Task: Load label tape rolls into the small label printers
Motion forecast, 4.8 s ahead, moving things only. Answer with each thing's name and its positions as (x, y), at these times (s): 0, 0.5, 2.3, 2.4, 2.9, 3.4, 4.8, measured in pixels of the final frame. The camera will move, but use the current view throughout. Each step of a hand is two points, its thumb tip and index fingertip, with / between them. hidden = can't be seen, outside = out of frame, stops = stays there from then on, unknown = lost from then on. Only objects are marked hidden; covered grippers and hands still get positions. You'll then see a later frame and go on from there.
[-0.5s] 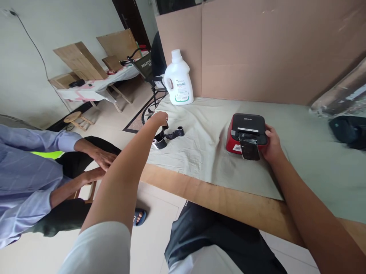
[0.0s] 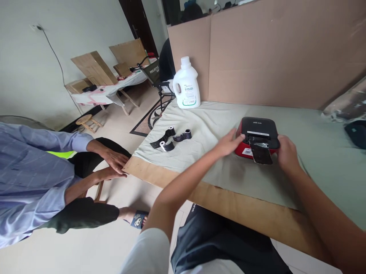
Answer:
red and black label printer: (257, 139) (228, 116) (190, 111) stops
small black label printer: (357, 133) hidden hidden (358, 136) (257, 135) (254, 138) (257, 140)
left hand: (242, 132)/(238, 126) (213, 110)/(219, 108) (280, 192)/(290, 183) (281, 192)/(290, 183) (274, 190)/(284, 181) (274, 190)/(287, 184) (244, 129)/(248, 118)
right hand: (277, 137)/(270, 137) (233, 119)/(242, 107) unknown

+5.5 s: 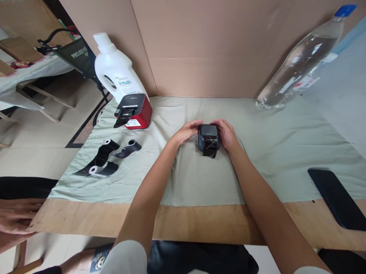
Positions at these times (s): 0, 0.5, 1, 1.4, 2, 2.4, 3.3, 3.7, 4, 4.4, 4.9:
left hand: (199, 133)/(204, 122) (199, 134)/(199, 124) (197, 136)/(197, 130) (197, 136)/(196, 130) (199, 136)/(195, 130) (199, 137)/(196, 131) (198, 136)/(195, 131) (199, 135)/(195, 129) (200, 128)/(199, 127) (198, 124)/(200, 122) (196, 128)/(199, 121)

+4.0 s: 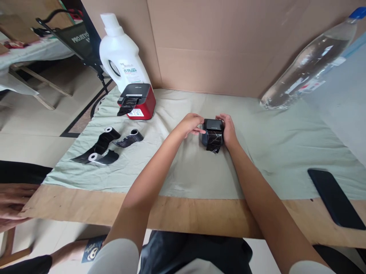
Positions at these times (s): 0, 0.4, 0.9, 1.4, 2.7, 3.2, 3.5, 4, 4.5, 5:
black label tape roll: (106, 139) (106, 139) (106, 139) (106, 139) (106, 139) (96, 127) (170, 137) (214, 120) (214, 130) (214, 134)
black label tape roll: hidden (212, 135) (212, 135) (213, 134) (114, 159) stops
left hand: (205, 121)/(204, 120) (204, 118)/(206, 116) (201, 122)/(203, 115) (201, 128)/(203, 120) (201, 133)/(204, 122) (200, 132)/(204, 122) unknown
right hand: (227, 114)/(219, 115) (228, 114)/(217, 114) (221, 117)/(219, 113) (213, 129)/(212, 125) (101, 132)/(98, 127) (107, 130)/(100, 123) (171, 138)/(164, 128) (218, 119)/(213, 114) (215, 124)/(210, 122) (220, 113)/(222, 105)

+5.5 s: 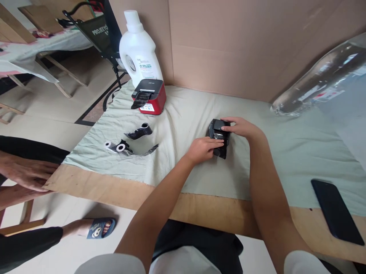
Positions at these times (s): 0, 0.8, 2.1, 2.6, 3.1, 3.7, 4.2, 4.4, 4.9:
red and black label printer: (150, 97) (150, 97) (150, 97) (150, 97) (157, 95) (227, 132) (224, 134) stops
small black label printer: (219, 136) (219, 137) (300, 131) stops
left hand: (211, 147)/(224, 146) (213, 146)/(212, 131) (278, 138)/(281, 128) (137, 87)/(133, 84) (141, 94)/(143, 92) (210, 133)/(213, 126) (207, 137)/(209, 130) stops
right hand: (221, 128)/(218, 120) (228, 126)/(222, 127) (352, 127)/(344, 122) (175, 105)/(182, 88) (156, 111)/(164, 86) (223, 147)/(241, 128) (221, 150)/(238, 132) stops

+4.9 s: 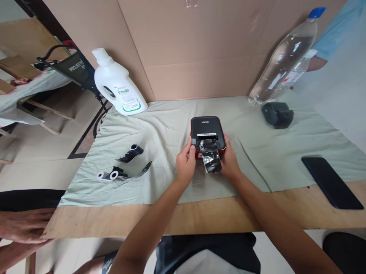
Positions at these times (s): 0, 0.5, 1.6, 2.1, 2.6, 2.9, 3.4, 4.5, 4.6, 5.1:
black label tape roll: (119, 176) (119, 176) (119, 176) (119, 176) (119, 176) (119, 176) (119, 176) (119, 176) (119, 176) (122, 168)
black label tape roll: hidden hidden hidden hidden (207, 146) (207, 146) (210, 143) (130, 135) (127, 135) (132, 134)
left hand: (192, 145)/(192, 137) (191, 147)/(193, 138) (194, 146)/(195, 150) (192, 148)/(195, 145) (192, 148)/(195, 144) (193, 148)/(195, 143) (193, 147)/(196, 141) (199, 146)/(202, 140) (199, 147)/(203, 142) (196, 149)/(198, 141)
right hand: (208, 155)/(221, 132) (208, 156)/(220, 133) (213, 155)/(217, 134) (214, 153)/(217, 133) (219, 128)/(216, 114) (214, 124)/(211, 120) (207, 138)/(204, 139) (137, 134)/(136, 127) (131, 133)/(132, 123) (118, 178)/(119, 172)

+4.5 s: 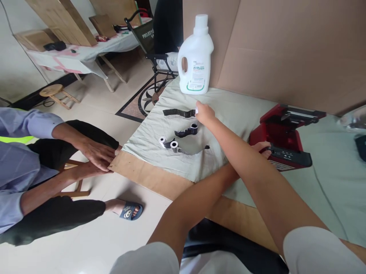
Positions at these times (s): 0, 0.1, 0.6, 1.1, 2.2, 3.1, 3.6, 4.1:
red and black label printer: (281, 141) (281, 142) (283, 141) (282, 139) (292, 142) (286, 145) stops
black label tape roll: (179, 148) (179, 148) (185, 142) (274, 158) (285, 151) hidden hidden hidden
left hand: (269, 152)/(273, 147) (270, 152)/(275, 149) (269, 154)/(271, 146) (261, 158)/(260, 145) (277, 163)/(282, 164) (277, 167)/(283, 168) (273, 155)/(273, 139) (267, 146)/(268, 143)
right hand: (195, 115)/(196, 108) (193, 112)/(196, 103) (181, 150)/(182, 145) (300, 151)/(284, 143) (294, 135)/(290, 137) (305, 147)/(304, 131) (308, 146)/(300, 130) (305, 146)/(299, 130)

